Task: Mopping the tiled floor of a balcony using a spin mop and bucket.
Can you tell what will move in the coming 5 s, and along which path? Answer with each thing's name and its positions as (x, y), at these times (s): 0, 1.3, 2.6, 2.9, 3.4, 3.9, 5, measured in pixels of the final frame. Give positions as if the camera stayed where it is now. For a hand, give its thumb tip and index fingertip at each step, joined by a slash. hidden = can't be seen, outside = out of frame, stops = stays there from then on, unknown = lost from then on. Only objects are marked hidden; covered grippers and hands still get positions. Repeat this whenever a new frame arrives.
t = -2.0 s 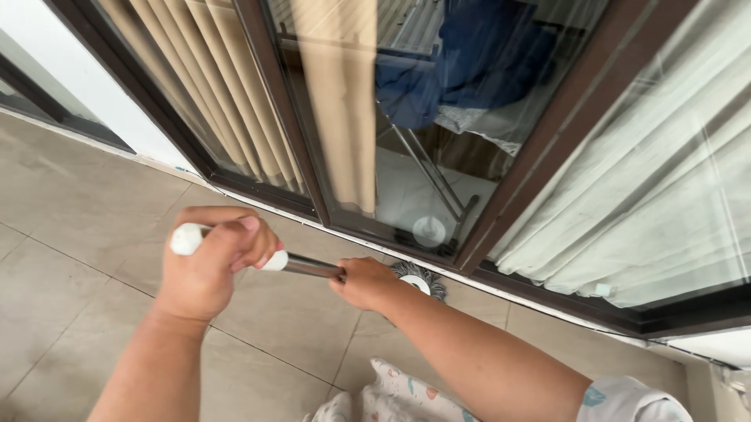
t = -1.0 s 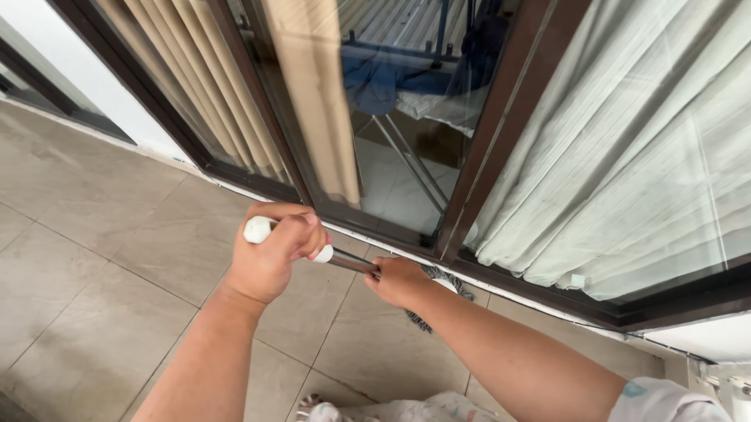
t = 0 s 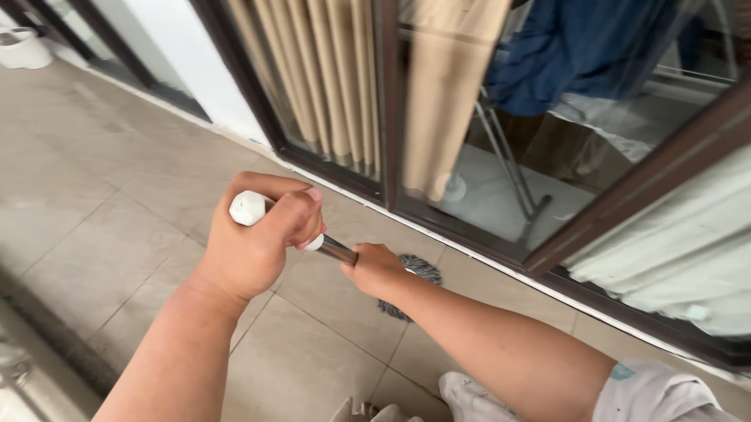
spin mop with steel handle and grey head: (345, 254) (277, 223) (210, 248) (198, 240) (229, 241) (258, 238) (230, 260)
left hand: (309, 199)/(282, 238) (207, 168)/(202, 198) (181, 222)/(185, 233) (213, 224)/(194, 245) (252, 212)/(250, 208) (304, 227)/(306, 218) (269, 262)/(271, 258)
right hand: (343, 267)/(354, 270) (291, 249)/(299, 245) (206, 280)/(208, 280) (215, 235)/(207, 235) (181, 203)/(226, 202) (291, 202)/(295, 207) (282, 246)/(285, 249)

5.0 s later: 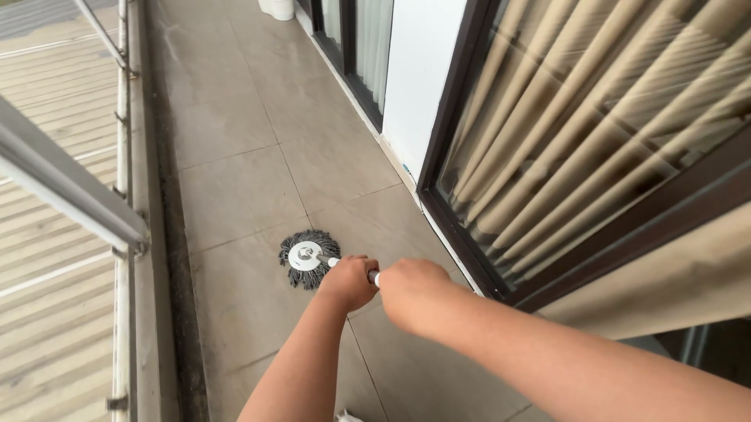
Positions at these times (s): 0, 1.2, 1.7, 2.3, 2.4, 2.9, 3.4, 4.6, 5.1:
spin mop with steel handle and grey head: (343, 265) (383, 285) (362, 272) (307, 249) (302, 240) (284, 204) (281, 194) (285, 289) (300, 335)
left hand: (372, 281)/(375, 276) (428, 302)/(438, 287) (386, 287)/(393, 277) (328, 270)/(334, 260) (321, 262)/(330, 251) (310, 229)/(314, 217) (302, 225)/(305, 209) (327, 265)/(320, 265) (339, 299)/(329, 304)
right hand: (400, 298)/(399, 299) (505, 320)/(479, 291) (458, 297)/(429, 277) (372, 297)/(365, 281) (353, 288)/(351, 283) (332, 242)/(329, 232) (326, 228)/(324, 227) (342, 266)/(341, 271) (354, 308)/(363, 306)

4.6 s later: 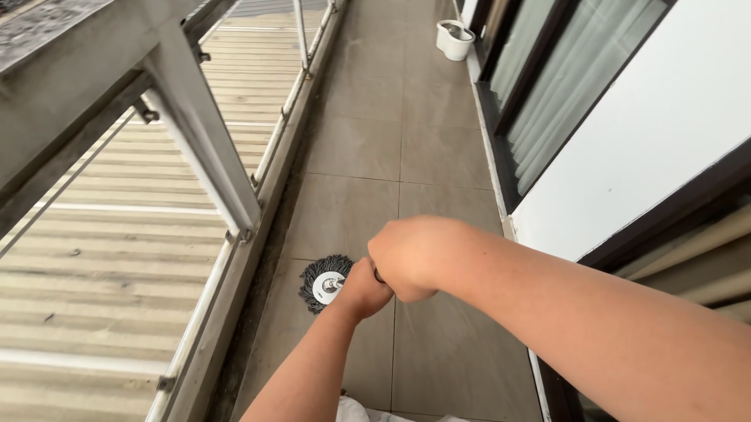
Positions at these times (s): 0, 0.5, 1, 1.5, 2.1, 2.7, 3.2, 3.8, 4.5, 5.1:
spin mop with steel handle and grey head: (358, 279) (356, 324) (288, 370) (243, 416) outside outside (157, 421) (212, 314) (258, 233) (230, 214)
left hand: (399, 278)/(391, 276) (399, 313)/(386, 314) (341, 331)/(338, 310) (296, 365)/(296, 331) (48, 374)/(76, 320) outside outside (143, 296)/(148, 333) (219, 218)/(215, 241) (153, 155)/(169, 192)
right hand: (422, 276)/(418, 281) (420, 318)/(429, 321) (326, 373)/(333, 368) (201, 416)/(240, 394) (116, 376)/(121, 339) outside (182, 405)/(181, 403) (228, 318)/(223, 315) (270, 248)/(263, 250) (243, 231)/(243, 227)

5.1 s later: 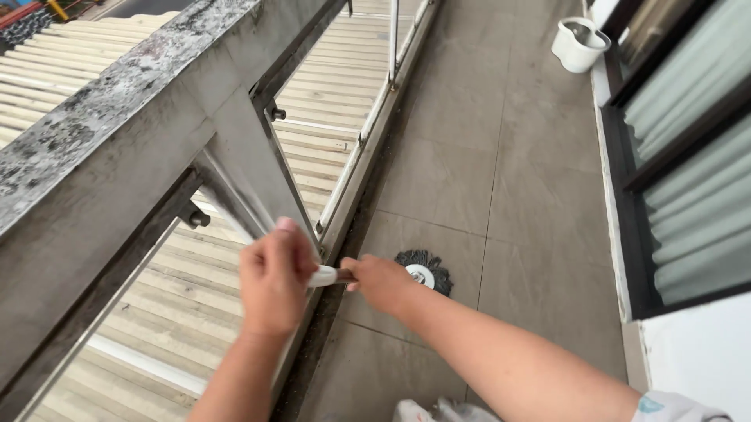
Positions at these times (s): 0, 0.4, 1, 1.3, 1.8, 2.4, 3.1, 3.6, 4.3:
spin mop with steel handle and grey head: (349, 275) (310, 308) (350, 306) (383, 245) (378, 216) (368, 244) outside outside (392, 327)
left hand: (286, 219)/(299, 266) (107, 261)/(182, 324) (267, 305)/(287, 352) (348, 227)/(362, 262) (344, 168)/(350, 205) (300, 189)/(330, 239) outside outside (329, 295)/(373, 345)
right hand: (350, 281)/(349, 275) (313, 316)/(313, 303) (350, 309)/(346, 304) (387, 251)/(373, 243) (380, 228)/(379, 225) (361, 258)/(369, 250) outside/(355, 405) outside (373, 332)/(366, 327)

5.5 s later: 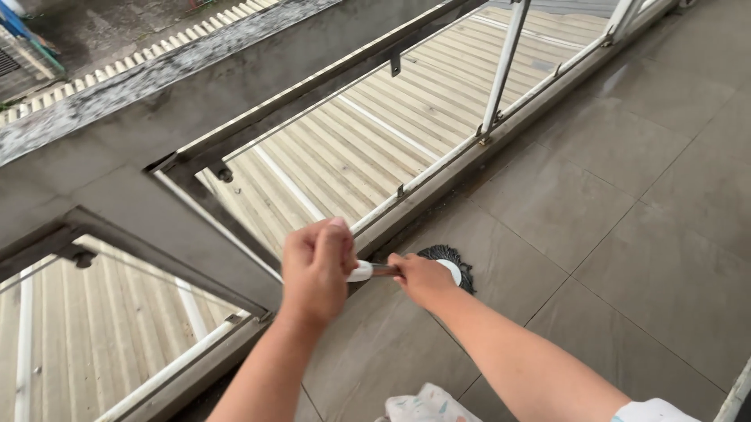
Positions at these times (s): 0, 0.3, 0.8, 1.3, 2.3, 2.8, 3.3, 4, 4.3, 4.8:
spin mop with steel handle and grey head: (387, 271) (434, 243) (392, 278) (252, 358) (299, 338) (373, 310) (427, 273) (371, 296) (388, 301) (419, 308)
left hand: (338, 222)/(345, 257) (413, 195)/(416, 229) (345, 242)/(357, 278) (85, 310)/(137, 371) (163, 292)/(168, 338) (303, 264)/(301, 308) (393, 234)/(390, 269) (317, 253)/(310, 301) (338, 299)/(318, 339) (391, 296)/(371, 317)
right hand: (397, 276)/(397, 273) (434, 250)/(436, 248) (403, 280)/(406, 275) (289, 348)/(300, 339) (330, 333)/(332, 328) (387, 309)/(389, 309) (436, 278)/(435, 276) (379, 305)/(387, 309) (359, 301)/(376, 314) (400, 290)/(411, 304)

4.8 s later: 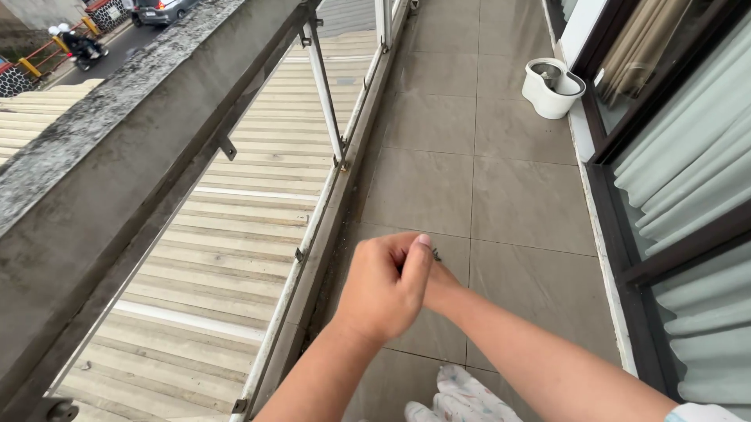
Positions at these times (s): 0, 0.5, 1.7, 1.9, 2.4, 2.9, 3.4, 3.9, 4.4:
spin mop with steel handle and grey head: (422, 260) (399, 265) (422, 228) (421, 223) (408, 216) (412, 265) (422, 267) (418, 232) (409, 208)
left hand: (425, 239)/(415, 269) (389, 212)/(382, 252) (418, 175)/(409, 203) (417, 168)/(408, 197) (397, 189)/(402, 217) (387, 209)/(394, 263) (414, 239)/(408, 277) (414, 203)/(403, 237) (403, 182)/(397, 213)
right hand: (387, 273)/(402, 276) (381, 266)/(383, 272) (388, 242)/(392, 240) (384, 236)/(388, 233) (393, 237)/(397, 239) (360, 283)/(367, 286) (373, 283)/(389, 286) (380, 258)/(388, 262) (377, 239)/(386, 240)

